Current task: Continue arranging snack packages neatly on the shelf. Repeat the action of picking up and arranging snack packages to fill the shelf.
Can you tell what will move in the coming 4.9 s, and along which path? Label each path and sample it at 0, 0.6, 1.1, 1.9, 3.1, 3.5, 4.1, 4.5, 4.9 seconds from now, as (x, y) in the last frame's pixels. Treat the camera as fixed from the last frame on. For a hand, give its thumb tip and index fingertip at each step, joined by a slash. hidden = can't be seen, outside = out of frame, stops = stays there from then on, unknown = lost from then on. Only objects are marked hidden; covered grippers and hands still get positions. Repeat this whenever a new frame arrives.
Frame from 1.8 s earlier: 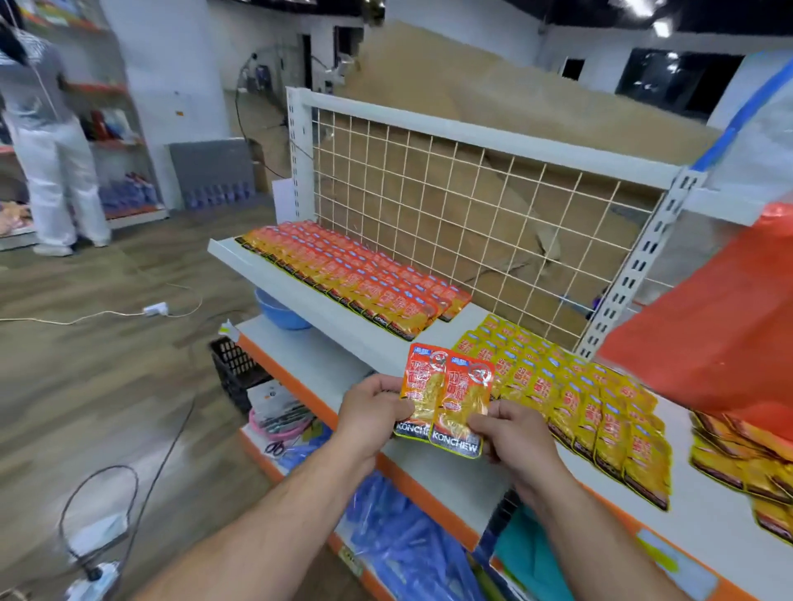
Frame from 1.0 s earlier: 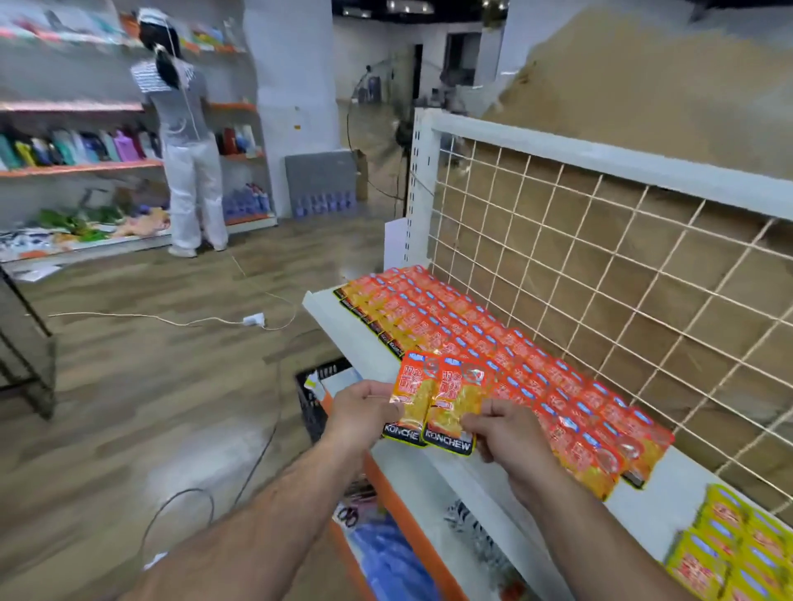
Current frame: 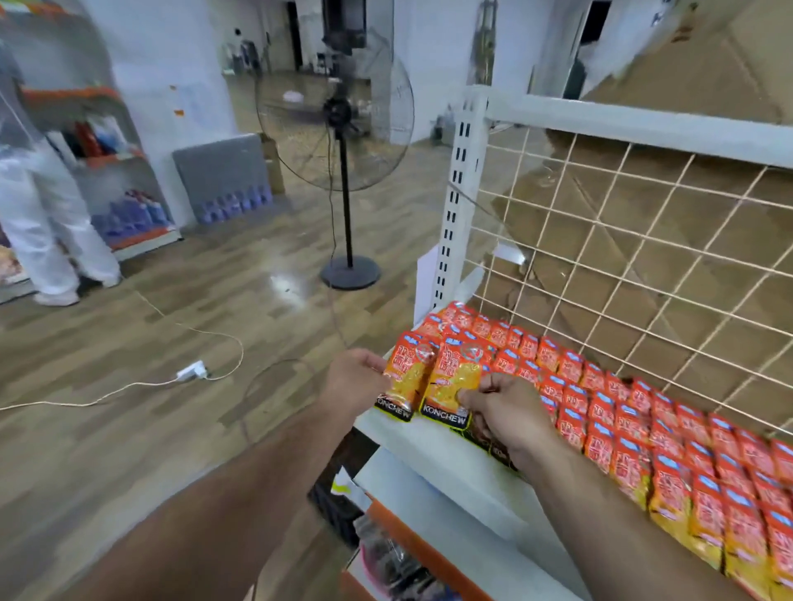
red snack packet: (404, 375) (391, 379) (380, 374) hidden hidden hidden hidden hidden hidden
red snack packet: (454, 382) (434, 382) (420, 385) (420, 395) hidden hidden hidden hidden hidden
left hand: (390, 384)/(388, 372) (374, 374)/(363, 378) (378, 367)/(352, 371) (398, 379)/(407, 362) unknown
right hand: (459, 397)/(481, 394) (440, 401)/(449, 403) (429, 406)/(432, 405) (432, 398)/(444, 406) unknown

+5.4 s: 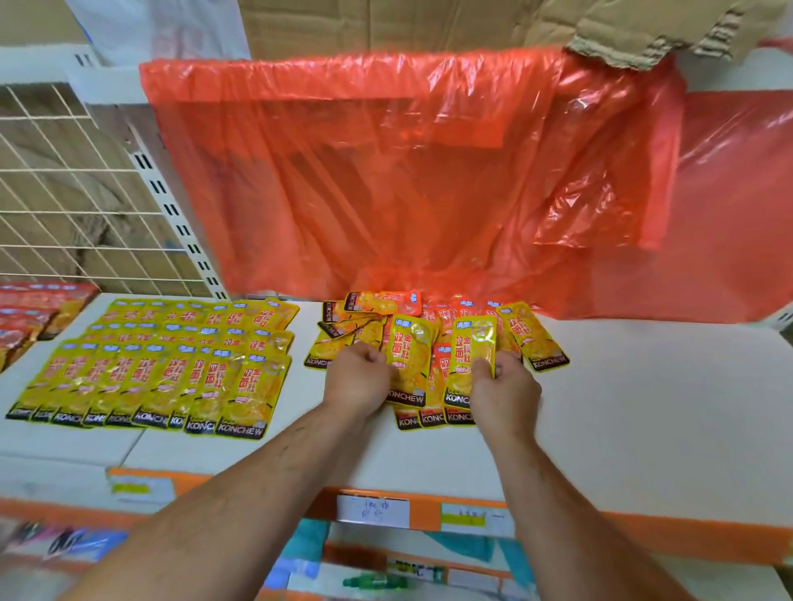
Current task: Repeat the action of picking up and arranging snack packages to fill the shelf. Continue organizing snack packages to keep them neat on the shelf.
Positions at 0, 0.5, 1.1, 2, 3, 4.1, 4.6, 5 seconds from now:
yellow snack packet: (408, 359) (349, 359) (153, 369) (42, 401) (22, 404) stops
yellow snack packet: (470, 361) (383, 364) (165, 374) (50, 393) (44, 406) stops
left hand: (391, 370)/(385, 370) (337, 378)/(329, 373) (132, 383)/(107, 377) outside outside (128, 435)/(167, 388) (348, 447)/(361, 413) (413, 444)/(421, 412)
right hand: (484, 358)/(482, 377) (395, 364)/(407, 378) (179, 376)/(184, 390) (72, 394)/(56, 400) (52, 407)/(55, 414) (146, 447)/(204, 404) (370, 441)/(399, 398) (442, 408)/(462, 377)

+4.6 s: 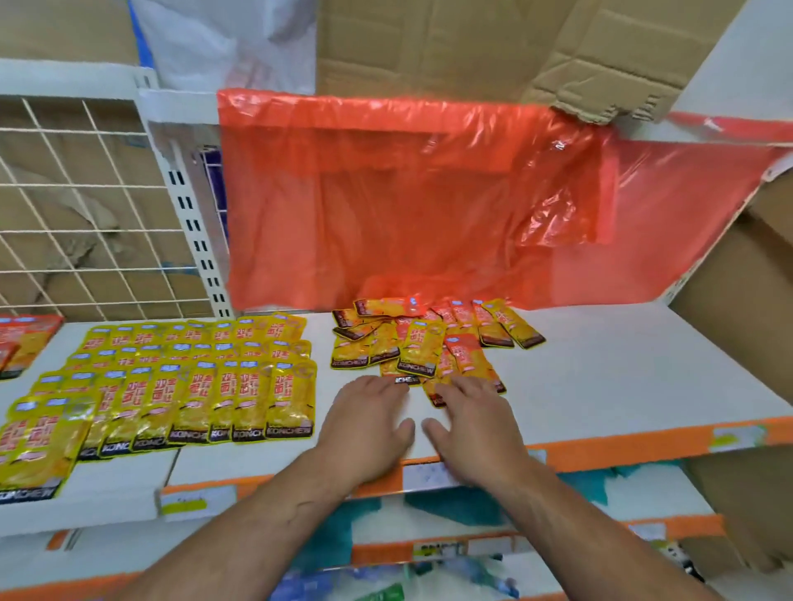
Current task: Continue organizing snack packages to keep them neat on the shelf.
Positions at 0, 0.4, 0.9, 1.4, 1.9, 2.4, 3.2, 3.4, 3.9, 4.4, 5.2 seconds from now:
red snack packet: (449, 368) (449, 368) (459, 391) (448, 402) (438, 400) (317, 441) outside outside outside outside outside
red snack packet: (475, 363) (475, 363) (479, 376) (486, 390) (487, 390) (366, 439) outside outside outside outside outside
left hand: (410, 420)/(403, 397) (455, 414)/(450, 390) (463, 410)/(456, 410) (446, 409)/(422, 377) (431, 407)/(421, 395) (313, 464)/(302, 435) outside outside outside outside outside
right hand: (423, 415)/(434, 378) (470, 382)/(475, 358) (471, 379)/(494, 350) (473, 400)/(493, 376) (487, 391)/(491, 386) (380, 432)/(394, 436) outside outside outside outside outside

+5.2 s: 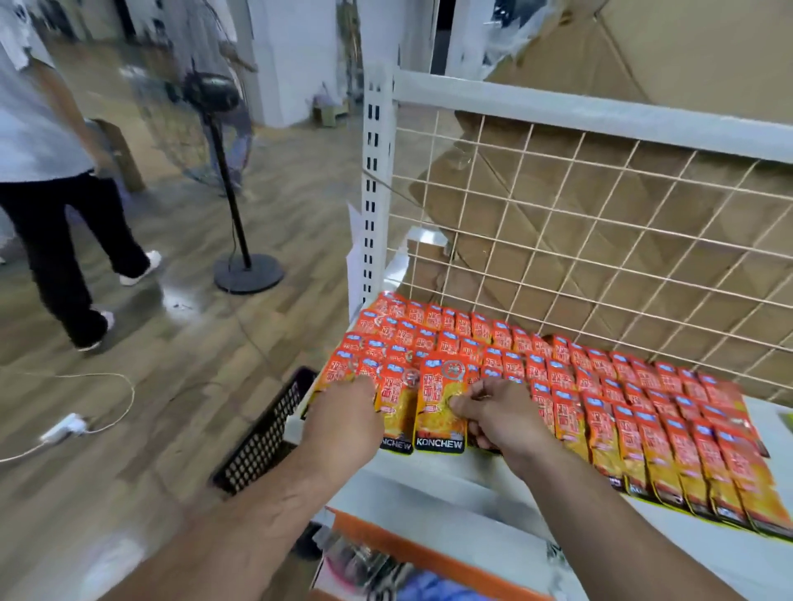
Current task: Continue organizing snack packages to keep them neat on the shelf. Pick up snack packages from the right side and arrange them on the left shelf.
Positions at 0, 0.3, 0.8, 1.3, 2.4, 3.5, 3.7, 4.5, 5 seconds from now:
red snack packet: (395, 403) (386, 405) (392, 386) (396, 411) hidden hidden hidden hidden hidden
red snack packet: (441, 404) (421, 412) (426, 416) (432, 420) hidden hidden hidden hidden hidden
left hand: (374, 407)/(371, 393) (365, 395)/(367, 382) (404, 414)/(402, 406) (558, 482)/(552, 437) outside outside outside outside outside
right hand: (450, 403)/(467, 401) (433, 408)/(444, 415) (438, 411)/(459, 399) (553, 492)/(570, 455) outside outside outside outside outside

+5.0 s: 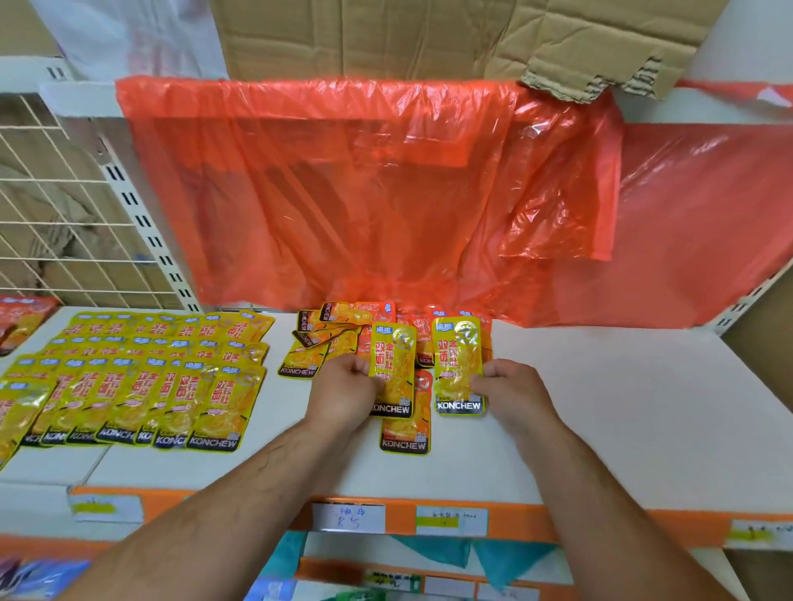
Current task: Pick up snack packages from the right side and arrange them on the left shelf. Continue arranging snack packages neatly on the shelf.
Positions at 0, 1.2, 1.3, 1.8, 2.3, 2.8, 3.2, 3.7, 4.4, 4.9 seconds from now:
yellow snack packet: (393, 369) (58, 419) (50, 424) (48, 426) (24, 428) (22, 423) (48, 415) (19, 426) stops
yellow snack packet: (458, 364) (92, 403) (85, 408) (74, 418) (71, 415) (67, 427) (74, 423) (59, 426) stops
red snack packet: (482, 337) (482, 337) (482, 337) (482, 337) (482, 337) (482, 337) (482, 337) (482, 337) (482, 337) (470, 355)
left hand: (381, 382)/(374, 382) (28, 428)/(1, 425) (14, 429)/outside (5, 427)/(1, 415) outside outside (12, 429)/(20, 412) (123, 433)/(147, 416) (416, 418)/(406, 405) (429, 413)/(392, 389)
right hand: (470, 382)/(477, 387) (94, 421)/(84, 424) (84, 420)/(78, 422) (71, 431)/(68, 430) (64, 431)/(65, 425) (58, 432)/(67, 439) (44, 429)/(73, 420) (158, 436)/(189, 421) (451, 390)/(465, 368) (483, 352)/(496, 378)

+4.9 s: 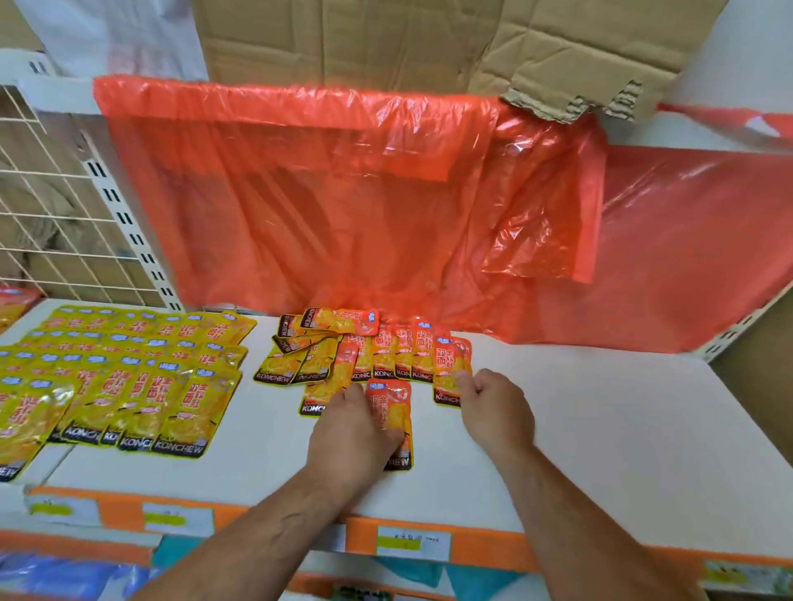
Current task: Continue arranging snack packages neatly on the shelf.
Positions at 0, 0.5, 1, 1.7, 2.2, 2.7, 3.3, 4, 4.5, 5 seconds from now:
red snack packet: (393, 423) (388, 418) (352, 422) outside outside outside outside outside outside outside
red snack packet: (451, 369) (452, 375) (388, 410) (0, 526) outside outside outside outside outside outside
left hand: (402, 428)/(367, 401) (383, 421)/(366, 410) (347, 429)/(335, 423) outside outside outside outside outside outside outside
right hand: (462, 368)/(474, 395) (446, 392)/(470, 380) (399, 427)/(405, 429) outside/(7, 535) outside outside outside outside outside outside

